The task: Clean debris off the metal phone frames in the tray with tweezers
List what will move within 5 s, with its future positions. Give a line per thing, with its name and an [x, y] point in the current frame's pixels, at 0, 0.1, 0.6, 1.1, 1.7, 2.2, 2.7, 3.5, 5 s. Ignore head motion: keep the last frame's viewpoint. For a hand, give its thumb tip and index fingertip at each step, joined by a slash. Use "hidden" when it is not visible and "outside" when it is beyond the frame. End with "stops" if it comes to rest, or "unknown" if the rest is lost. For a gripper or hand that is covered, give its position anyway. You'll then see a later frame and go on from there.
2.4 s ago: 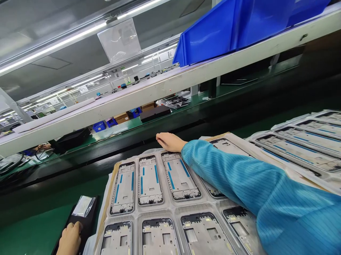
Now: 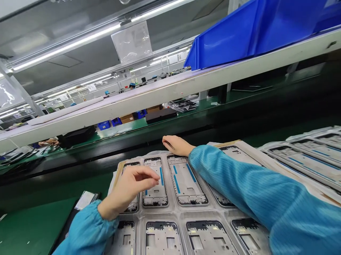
metal tweezers: hidden hidden hidden hidden hidden hidden [161, 135] [154, 151] [155, 149]
left hand: [160, 183]/[157, 180] [166, 188]/[163, 185] [162, 187]/[160, 185] [161, 187]/[158, 186] [163, 186]/[158, 184] [163, 195]/[156, 190] [144, 169]/[138, 169] [137, 168]/[130, 170] [134, 168]/[131, 167]
right hand: [160, 147]/[162, 145] [160, 147]/[162, 145] [161, 146]/[163, 145] [161, 147]/[163, 145] [160, 147]/[163, 146] [160, 146]/[162, 145] [148, 134]/[149, 136] [139, 168]/[143, 163] [139, 166]/[142, 163]

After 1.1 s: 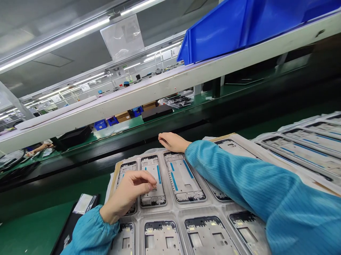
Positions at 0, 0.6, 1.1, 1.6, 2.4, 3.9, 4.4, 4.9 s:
metal tweezers: hidden hidden hidden [156, 133] [148, 150] stops
left hand: [157, 187]/[155, 185] [159, 185]/[154, 183] [160, 194]/[153, 189] [140, 169]/[134, 169] [132, 168]/[126, 171] [129, 168]/[126, 168] stops
right hand: [157, 144]/[159, 143] [157, 144]/[159, 143] [157, 144]/[159, 143] [143, 133]/[144, 135] [133, 168]/[138, 163] [134, 167]/[137, 163] [133, 166]/[138, 160] [132, 167]/[137, 162]

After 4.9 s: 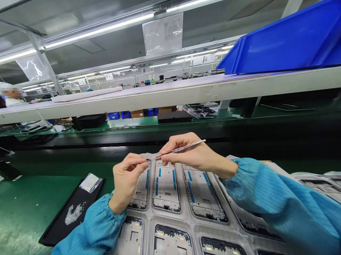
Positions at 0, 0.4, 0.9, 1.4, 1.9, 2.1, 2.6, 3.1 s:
metal tweezers: [180, 149] [179, 149] [199, 129] [214, 152] [217, 160] stops
left hand: [150, 162]/[147, 162] [150, 161]/[148, 163] [159, 169]/[161, 161] [190, 172]/[184, 160] [191, 175]/[188, 165] [191, 175]/[188, 166] [195, 180]/[193, 167] [193, 178]/[191, 171]
right hand: [160, 162]/[163, 160] [158, 161]/[162, 160] [181, 138]/[187, 139] [198, 150]/[203, 154] [200, 162]/[205, 164] stops

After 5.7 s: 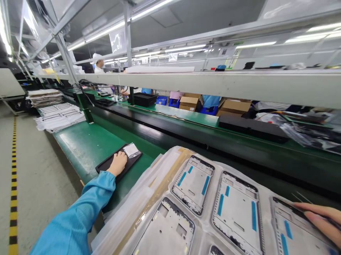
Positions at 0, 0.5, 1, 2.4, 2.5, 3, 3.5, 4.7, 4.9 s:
left hand: [130, 163]/[129, 159] [148, 143]/[150, 147] unknown

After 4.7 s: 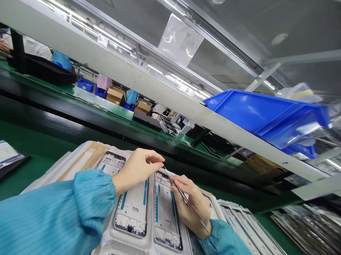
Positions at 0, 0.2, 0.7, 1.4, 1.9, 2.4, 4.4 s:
metal tweezers: [185, 198] [189, 190] [190, 184] [189, 181] [185, 180] [202, 171] [185, 157]
left hand: [166, 167]/[166, 165] [163, 167]/[166, 156] [162, 167]/[162, 162] [159, 168]/[165, 162] [158, 170]/[163, 173] [157, 177]/[169, 171] [175, 236]/[194, 246]
right hand: [173, 188]/[173, 184] [177, 182]/[176, 182] [179, 177]/[178, 182] [179, 174]/[177, 178] [179, 175]/[177, 179] [191, 165]/[191, 169] [188, 148]/[184, 147]

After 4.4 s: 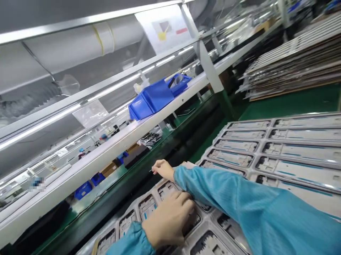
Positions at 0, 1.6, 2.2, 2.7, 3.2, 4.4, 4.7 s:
metal tweezers: [155, 168] [154, 173] [143, 195] [143, 202] [142, 205] [152, 186] [153, 196]
metal phone frame with blue strips: [188, 218] [147, 223] [146, 236] [143, 235] [142, 237] [129, 246] hidden
left hand: [188, 233]/[201, 222] [132, 219]/[136, 200] [130, 213]/[138, 200] [130, 213]/[136, 198] [129, 211]/[139, 198] [119, 209]/[122, 201] unknown
right hand: [149, 162]/[149, 163] [145, 176]/[150, 176] [141, 199]/[137, 201] [146, 209]/[132, 209] [146, 211]/[131, 211] [147, 185]/[141, 185] [148, 198]/[143, 198]

